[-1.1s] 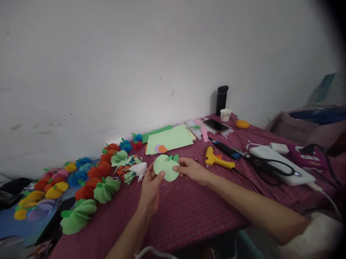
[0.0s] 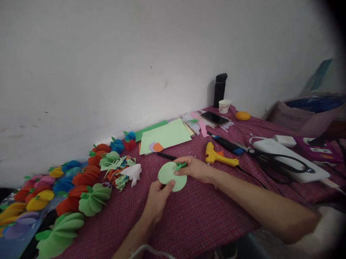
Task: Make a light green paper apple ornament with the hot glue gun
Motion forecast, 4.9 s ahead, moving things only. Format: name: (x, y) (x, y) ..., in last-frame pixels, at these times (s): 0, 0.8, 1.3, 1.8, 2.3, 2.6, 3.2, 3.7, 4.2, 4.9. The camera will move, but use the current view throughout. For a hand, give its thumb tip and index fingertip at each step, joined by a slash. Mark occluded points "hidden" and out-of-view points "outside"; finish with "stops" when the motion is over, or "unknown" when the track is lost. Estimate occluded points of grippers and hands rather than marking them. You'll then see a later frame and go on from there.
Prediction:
light green paper apple: (172, 176) (179, 181) (172, 176) (170, 175) (170, 183) (172, 175) (166, 172) (167, 170) (164, 172) (166, 175)
left hand: (175, 180)/(176, 177) (170, 181)/(177, 178) (168, 177)/(170, 178) (169, 178)/(169, 173) (169, 179)/(169, 182) (171, 180)/(165, 167) (162, 175)/(153, 163) (165, 176)/(164, 174) (162, 175)/(163, 174) (162, 173)/(167, 173)
right hand: (174, 175)/(171, 168) (187, 173)/(175, 179) (176, 167)/(170, 165) (173, 173)/(180, 178) (172, 180)/(180, 184) (174, 172)/(180, 177) (174, 169)/(173, 172) (175, 169)/(172, 171) (174, 177)/(170, 175) (173, 181)/(166, 178)

